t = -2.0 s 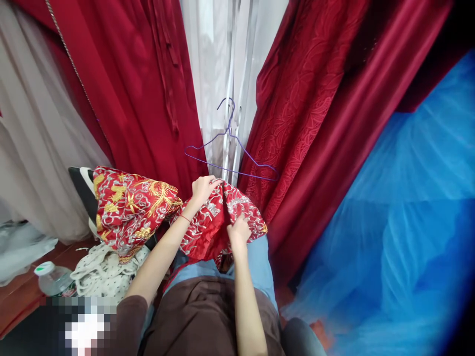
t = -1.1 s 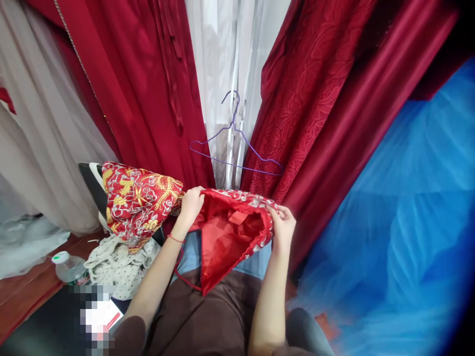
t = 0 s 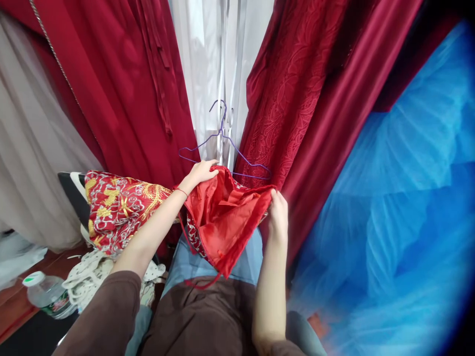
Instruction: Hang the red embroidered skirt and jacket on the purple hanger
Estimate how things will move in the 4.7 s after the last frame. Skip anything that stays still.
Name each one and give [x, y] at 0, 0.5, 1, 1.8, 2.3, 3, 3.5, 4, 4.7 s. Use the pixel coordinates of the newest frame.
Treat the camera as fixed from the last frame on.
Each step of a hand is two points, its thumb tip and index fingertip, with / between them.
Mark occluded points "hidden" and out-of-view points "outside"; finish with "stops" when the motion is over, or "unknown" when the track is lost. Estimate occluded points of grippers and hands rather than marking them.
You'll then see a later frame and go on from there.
red embroidered skirt: [225, 218] [222, 221] [226, 217] [220, 219] [217, 216] [212, 213] [212, 214] [211, 202] [216, 204]
purple wire hanger: [223, 151] [217, 158] [217, 159] [210, 158] [208, 155] [211, 152] [210, 156] [210, 154] [220, 154]
left hand: [216, 171]/[219, 162] [213, 182]/[213, 179] [213, 184]/[211, 183] [215, 186]/[215, 186] [206, 187]/[204, 168] [190, 176]/[182, 180] [179, 182]/[175, 183] [164, 154]/[155, 157] unknown
right hand: [270, 190]/[268, 198] [267, 179]/[266, 188] [275, 170]/[274, 179] [229, 155]/[235, 157] [232, 153]/[237, 157] [236, 151]/[243, 156] [234, 152]/[239, 158] [238, 152]/[244, 157] [240, 152]/[245, 158]

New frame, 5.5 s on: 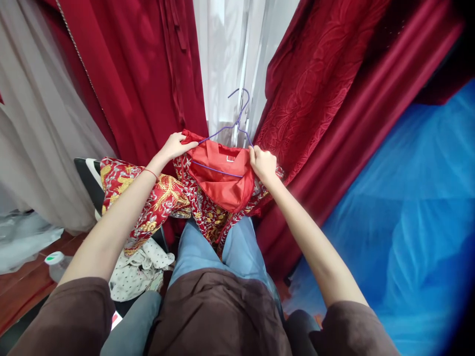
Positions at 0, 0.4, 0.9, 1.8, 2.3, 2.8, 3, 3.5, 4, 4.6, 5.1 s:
red embroidered skirt: [223, 193] [223, 197] [229, 199] [227, 198] [230, 197] [228, 199] [230, 199] [227, 202] [227, 200] [233, 196] [233, 194]
purple wire hanger: [229, 147] [230, 146] [235, 145] [234, 146] [236, 145] [237, 141] stops
dark red lace dress: [315, 94] [315, 94] [326, 95] [314, 99] stops
left hand: [196, 144]/[187, 148] [201, 145]/[187, 151] [203, 146]/[190, 153] [206, 148]/[192, 154] [207, 149]/[194, 155] unknown
right hand: [250, 148]/[253, 154] [252, 148]/[253, 154] [287, 169]/[294, 157] [267, 148]/[267, 140] [259, 194]/[243, 187] [225, 158]/[225, 156] [219, 156]/[219, 149] [214, 148]/[213, 148] [206, 116]/[210, 110] [213, 196]/[213, 201] [210, 196]/[212, 201]

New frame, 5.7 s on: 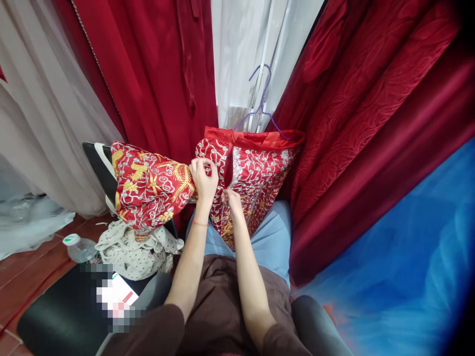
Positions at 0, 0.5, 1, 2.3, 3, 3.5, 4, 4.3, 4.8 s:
red and gold embroidered jacket: [150, 185] [150, 185] [143, 186] [134, 187] stops
left hand: [214, 165]/[213, 164] [219, 194]/[212, 188] [176, 168]/[190, 169] [225, 201]/[226, 205] [226, 187]/[222, 194] [228, 178]/[227, 179] [229, 183]/[228, 186] [228, 182]/[227, 187] [231, 187]/[234, 192]
right hand: [224, 191]/[222, 197] [228, 194]/[226, 199] [227, 195]/[225, 200] [225, 187]/[221, 191] [227, 170]/[225, 176] [228, 156]/[224, 160] unknown

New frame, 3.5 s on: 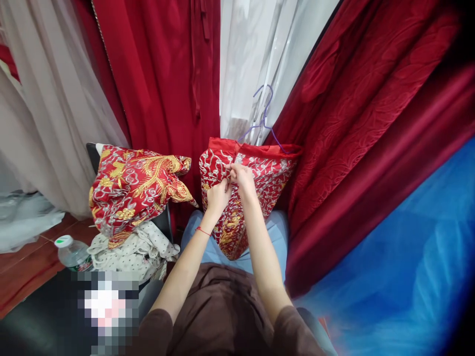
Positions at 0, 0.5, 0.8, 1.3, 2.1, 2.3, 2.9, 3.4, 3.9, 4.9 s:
left hand: [228, 185]/[226, 186] [228, 190]/[227, 193] [228, 189]/[226, 194] [231, 194]/[233, 199] [238, 199]/[236, 199] [233, 198]/[230, 199] [232, 201]/[232, 202] [234, 199]/[231, 198] [230, 199]/[223, 197] [237, 206]/[231, 205]

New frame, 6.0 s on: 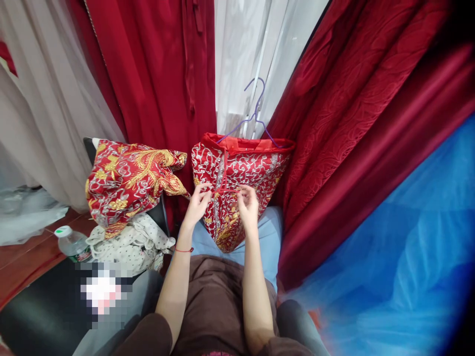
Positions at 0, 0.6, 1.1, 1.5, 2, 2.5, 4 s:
left hand: [211, 190]/[210, 186] [225, 173]/[221, 169] [227, 169]/[221, 171] [207, 148]/[204, 150] [223, 147]/[223, 155] [215, 149]/[220, 150] [236, 166]/[233, 165]
right hand: [239, 193]/[241, 187] [248, 175]/[250, 173] [231, 169]/[226, 172] [255, 150]/[249, 154] [227, 147]/[229, 155] [233, 149]/[235, 156] [226, 161]/[227, 162]

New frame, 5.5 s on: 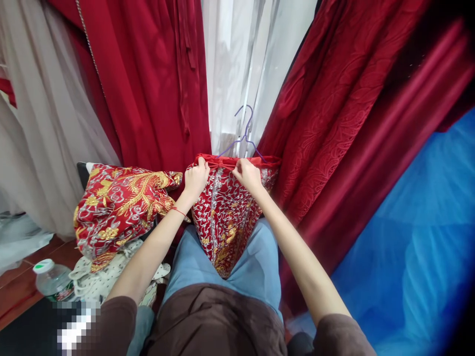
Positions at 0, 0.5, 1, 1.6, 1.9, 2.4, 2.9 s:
left hand: [206, 164]/[202, 164] [199, 163]/[196, 161] [203, 166]/[203, 160] [198, 153]/[197, 152] [194, 150]/[196, 151] [195, 156]/[197, 157] [196, 163]/[200, 157]
right hand: [236, 168]/[236, 168] [236, 164]/[236, 166] [270, 172]/[272, 165] [282, 161]/[280, 163] [279, 154]/[278, 156] [274, 167]/[270, 163] [262, 170]/[266, 169]

